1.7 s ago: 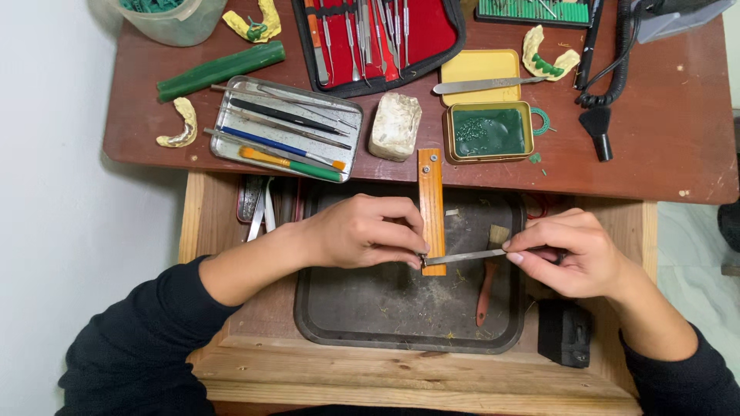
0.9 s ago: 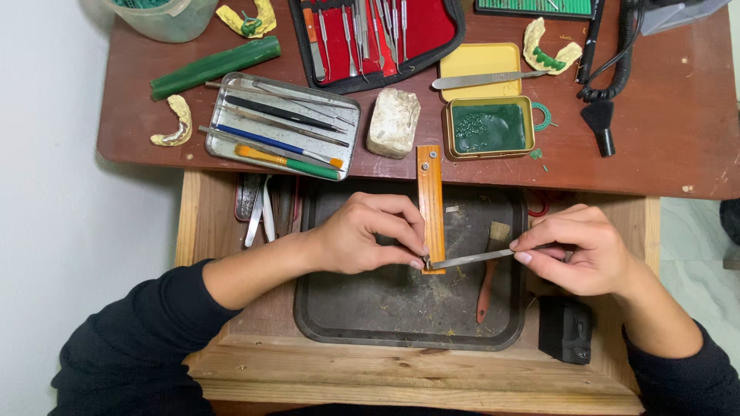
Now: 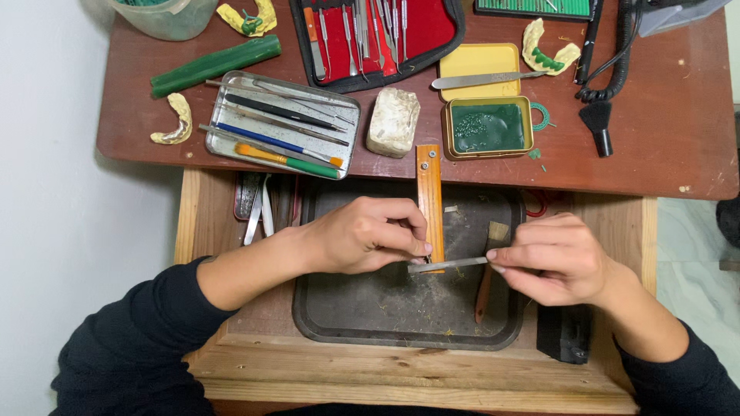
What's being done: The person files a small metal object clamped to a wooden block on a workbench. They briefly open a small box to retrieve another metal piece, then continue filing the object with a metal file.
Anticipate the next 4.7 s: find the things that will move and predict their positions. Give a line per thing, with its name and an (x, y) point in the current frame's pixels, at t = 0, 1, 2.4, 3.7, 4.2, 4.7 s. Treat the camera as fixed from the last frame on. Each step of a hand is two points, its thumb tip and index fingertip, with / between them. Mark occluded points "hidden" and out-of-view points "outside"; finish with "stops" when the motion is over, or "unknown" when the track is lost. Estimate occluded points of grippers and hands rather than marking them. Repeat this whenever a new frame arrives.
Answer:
flat metal file: (460, 263) (452, 262) (459, 274) (483, 258) (476, 258) (461, 264)
right hand: (499, 265)/(496, 256) (493, 266)/(485, 265) (497, 269)/(492, 261) (512, 257)/(511, 253) (506, 258)/(502, 253) (496, 266)/(493, 261)

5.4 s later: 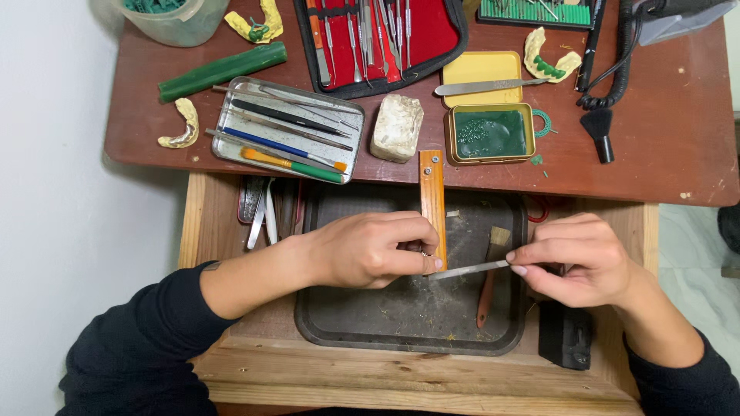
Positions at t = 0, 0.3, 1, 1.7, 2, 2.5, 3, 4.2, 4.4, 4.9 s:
flat metal file: (480, 268) (473, 266) (457, 271) (488, 264) (463, 283) (479, 267) (491, 261) (479, 264) (459, 255) (471, 266)
right hand: (515, 266)/(511, 257) (507, 268)/(499, 258) (496, 273)/(489, 268) (519, 264)/(513, 256) (501, 277)/(494, 270) (512, 267)/(506, 260) (524, 262)/(518, 255) (514, 261)/(510, 254) (496, 255)/(491, 258) (504, 265)/(502, 257)

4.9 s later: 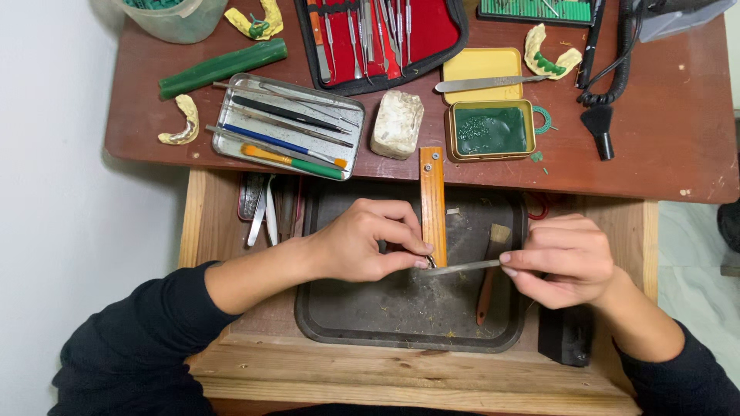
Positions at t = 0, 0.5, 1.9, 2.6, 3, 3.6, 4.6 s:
flat metal file: (472, 266) (474, 251) (468, 247) (475, 259) (465, 258) (463, 260) (452, 249)
right hand: (504, 264)/(502, 257) (508, 253)/(509, 247) (502, 253)/(500, 247) (508, 261)/(508, 254) (503, 261)/(497, 261) (494, 259)/(489, 260) (489, 251)/(484, 251)

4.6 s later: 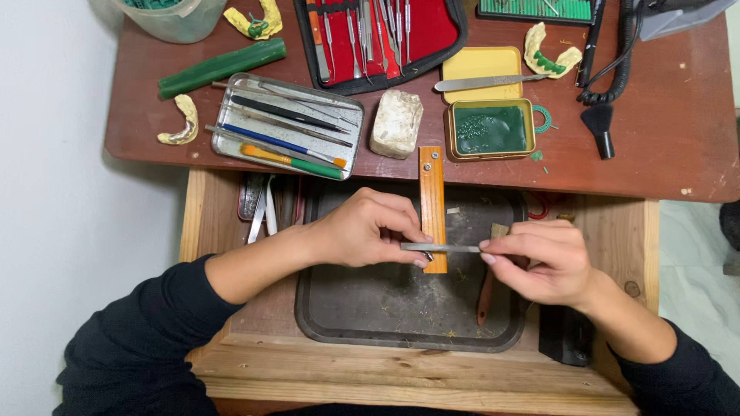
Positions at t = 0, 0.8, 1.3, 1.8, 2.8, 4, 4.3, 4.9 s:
flat metal file: (452, 248) (489, 222) (489, 223) (489, 240) (470, 256) (466, 252) (459, 251) (457, 251)
small silver dental grill: (428, 255) (429, 241) (426, 234) (437, 252) (441, 265) (431, 272) stops
left hand: (425, 260)/(428, 243) (427, 252)/(417, 240) (425, 252)/(437, 206) (430, 267)/(433, 232) (431, 275)/(429, 250) (430, 263)/(427, 242) stops
right hand: (489, 250)/(484, 250) (519, 229)/(524, 225) (523, 229)/(528, 227) (523, 246)/(527, 238) (503, 262)/(505, 252) (501, 257)/(500, 250) (494, 256)/(489, 254) (492, 256)/(485, 252)

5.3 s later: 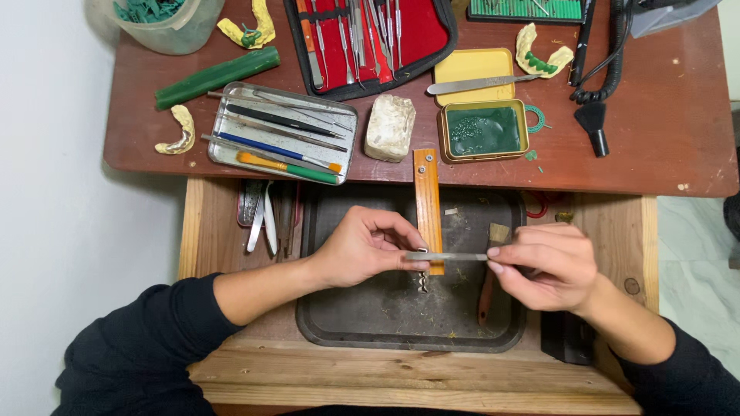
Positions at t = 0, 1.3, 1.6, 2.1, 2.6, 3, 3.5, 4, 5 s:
flat metal file: (458, 257) (450, 263) (445, 270) (450, 262) (451, 265) (449, 272) (445, 263) (450, 271) (470, 261)
small silver dental grill: (422, 275) (411, 272) (424, 264) (411, 274) (407, 277) stops
left hand: (424, 269)/(423, 244) (426, 274)/(431, 255) stops
right hand: (489, 258)/(481, 255) (488, 266)/(478, 263) (487, 273)/(476, 270) (490, 269)/(480, 267) (489, 270)/(481, 268) (486, 273)/(479, 273) (488, 267)/(479, 267) (488, 271)/(480, 273) (504, 262)/(501, 261)

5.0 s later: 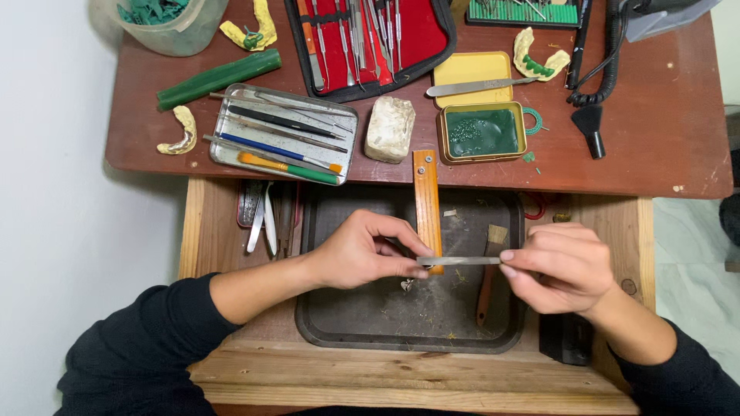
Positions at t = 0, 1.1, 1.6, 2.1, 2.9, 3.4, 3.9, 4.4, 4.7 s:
flat metal file: (469, 261) (452, 264) (456, 262) (450, 257) (443, 245) (441, 244) (476, 226) (526, 214) (515, 272)
small silver dental grill: (409, 280) (426, 279) (432, 273) (429, 274) (424, 268) (422, 267) (423, 240) (424, 260) (446, 274)
left hand: (425, 278)/(430, 257) (424, 273)/(419, 255) (426, 272)/(419, 251) (421, 270)/(417, 247) (420, 267)/(419, 243) (419, 265)/(422, 242) (420, 253)/(425, 218) (427, 260)/(429, 225) (437, 275)/(444, 273)
right hand: (504, 261)/(500, 260) (490, 267)/(482, 265) (488, 260)/(481, 258) (483, 260)/(477, 256) (481, 255)/(474, 253) (481, 254)/(472, 252) (507, 237)/(505, 231) (501, 238)/(512, 256) (452, 286)/(511, 294)

